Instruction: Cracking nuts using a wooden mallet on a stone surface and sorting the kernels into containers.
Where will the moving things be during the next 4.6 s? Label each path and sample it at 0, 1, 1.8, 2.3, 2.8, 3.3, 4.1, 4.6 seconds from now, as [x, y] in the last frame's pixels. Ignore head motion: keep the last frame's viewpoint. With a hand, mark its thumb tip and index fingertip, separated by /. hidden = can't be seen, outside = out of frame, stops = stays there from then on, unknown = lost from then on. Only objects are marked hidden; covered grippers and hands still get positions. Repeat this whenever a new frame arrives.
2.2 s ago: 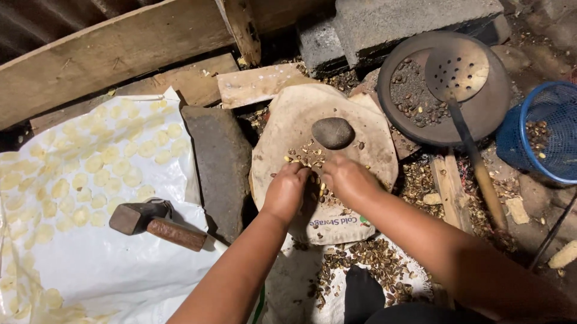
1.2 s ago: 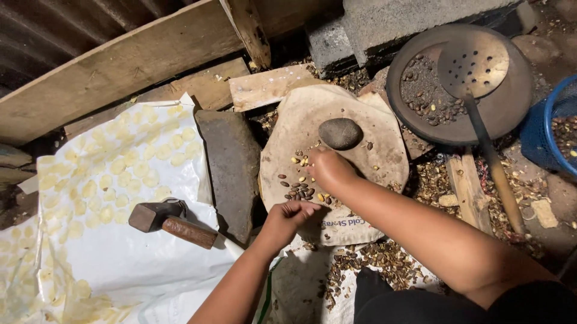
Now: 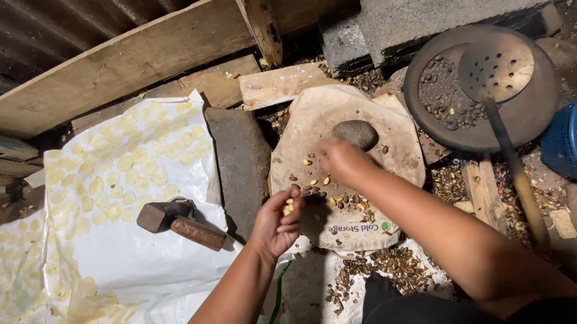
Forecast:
metal hammer with wooden handle: [179, 225] [179, 225] [179, 225] [179, 225] [201, 201] [183, 173] [161, 172] [166, 179]
handful of pale yellow kernels: [288, 207] hidden [305, 193] [215, 191] [145, 190] [117, 202] [62, 224] [62, 224]
left hand: [288, 189]/[297, 191] [306, 162]/[305, 156] [316, 176]/[320, 180] [28, 167]/[57, 161] [185, 183]/[184, 174] [146, 189]/[142, 179] [163, 186]/[150, 169] [141, 197]/[133, 195]
right hand: [324, 159]/[322, 158] [327, 191]/[322, 188] [310, 192]/[306, 177] [179, 243]/[184, 220] [199, 218]/[223, 209] [186, 188]/[209, 170] [154, 190]/[172, 183] [165, 189]/[191, 166]

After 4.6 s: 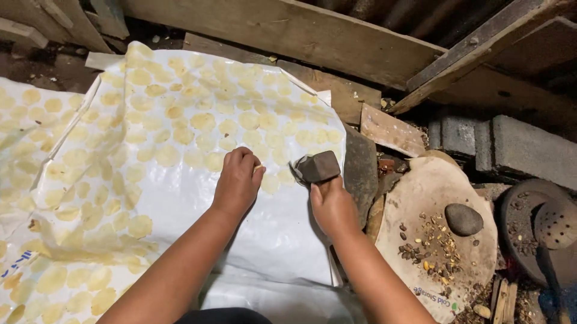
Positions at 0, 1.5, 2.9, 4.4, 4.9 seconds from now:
metal hammer with wooden handle: [319, 173] [333, 217] [342, 161] [300, 179] [292, 186]
left hand: [266, 171]/[260, 164] [254, 169]/[256, 161] [295, 179]/[301, 168] [248, 179]/[253, 168] [247, 184]/[240, 157]
right hand: [316, 183]/[339, 172] [331, 237]/[346, 233] [334, 177]/[350, 173] [296, 194]/[312, 195] [290, 205]/[309, 190]

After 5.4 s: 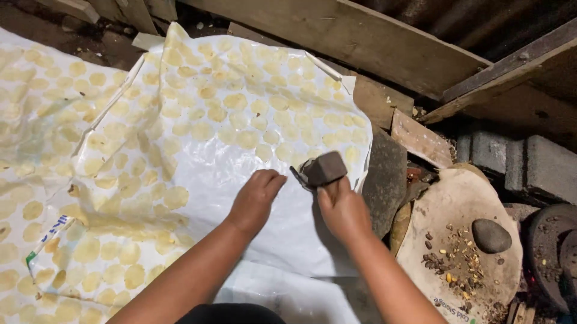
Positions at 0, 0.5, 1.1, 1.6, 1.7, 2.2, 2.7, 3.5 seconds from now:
metal hammer with wooden handle: [324, 175] [305, 185] [309, 182] [308, 185] [307, 185] [301, 174] [326, 164] [325, 168]
left hand: [276, 185]/[285, 174] [219, 181]/[227, 161] [166, 265]/[164, 248] [177, 240]/[169, 236] [173, 238]/[167, 237] [229, 184]/[236, 176] [263, 170]/[262, 162] [235, 145]/[208, 124]
right hand: [324, 190]/[336, 191] [303, 204]/[321, 194] [305, 201]/[326, 187] [301, 203]/[322, 192] [301, 202]/[319, 191] [302, 191]/[318, 183] [308, 184]/[313, 189] [315, 185]/[330, 190]

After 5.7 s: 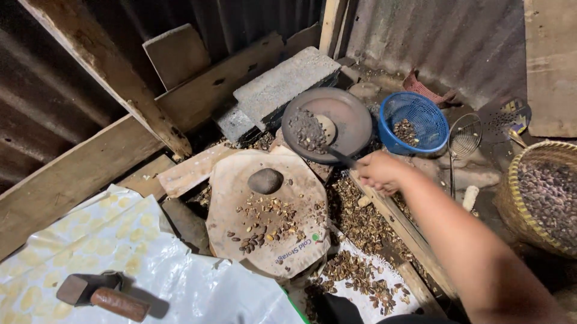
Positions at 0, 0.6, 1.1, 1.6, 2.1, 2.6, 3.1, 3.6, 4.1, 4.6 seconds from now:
metal hammer with wooden handle: [101, 296] [101, 296] [101, 296] [101, 296] [101, 296] [101, 296] [101, 296] [71, 281] [19, 307] [57, 323]
perforated metal skimmer with wooden handle: [332, 153] [365, 125] [342, 135] [332, 133] stops
handful of pale yellow kernels: hidden hidden hidden hidden [264, 236] [244, 250] [192, 274] [138, 300] outside outside
right hand: [361, 169]/[360, 166] [390, 172]/[391, 153] [378, 180]/[378, 164] [274, 244]/[271, 231] [274, 227]/[267, 226] [251, 250]/[244, 244] [139, 297]/[137, 291] [75, 296]/[98, 280] outside/[44, 307] outside/[89, 318]

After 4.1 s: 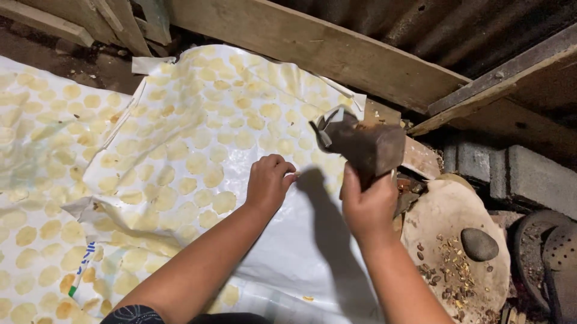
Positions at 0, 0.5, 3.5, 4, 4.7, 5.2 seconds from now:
metal hammer with wooden handle: [365, 153] [312, 166] [343, 193] stops
perforated metal skimmer with wooden handle: [561, 274] [561, 274] [560, 302] outside [553, 287] [553, 287]
handful of pale yellow kernels: [294, 174] [268, 168] hidden hidden hidden hidden
left hand: [295, 179]/[292, 173] [269, 170]/[267, 169] unknown
right hand: [342, 166]/[361, 167] [309, 183]/[323, 185] outside outside [560, 323]/outside [483, 268]/[494, 249]

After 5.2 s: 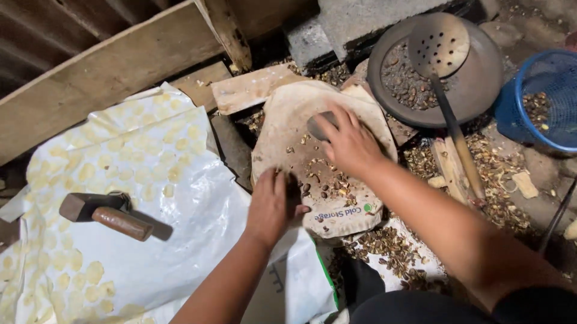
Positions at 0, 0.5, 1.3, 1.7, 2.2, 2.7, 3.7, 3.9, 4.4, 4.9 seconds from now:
round grey stone: [323, 125] [343, 168] [328, 163] [356, 135] [334, 142] [316, 135] [310, 155] [311, 157] [307, 152] [305, 151]
left hand: [303, 208]/[285, 174] [327, 184]/[327, 180] [306, 172]/[304, 165] [305, 168]/[301, 164] [302, 169]/[298, 161] [296, 173]/[294, 164] [302, 167]/[297, 164] [293, 173]/[291, 164] [289, 174]/[288, 166] [301, 171]/[294, 162]
right hand: [325, 145]/[317, 123] [342, 175]/[336, 156] [324, 172]/[326, 150] [353, 139]/[358, 119] [326, 145]/[333, 129] [312, 141]/[315, 124] [313, 164]/[314, 148] [312, 168]/[310, 150] [308, 162]/[311, 143] [308, 162]/[305, 144]

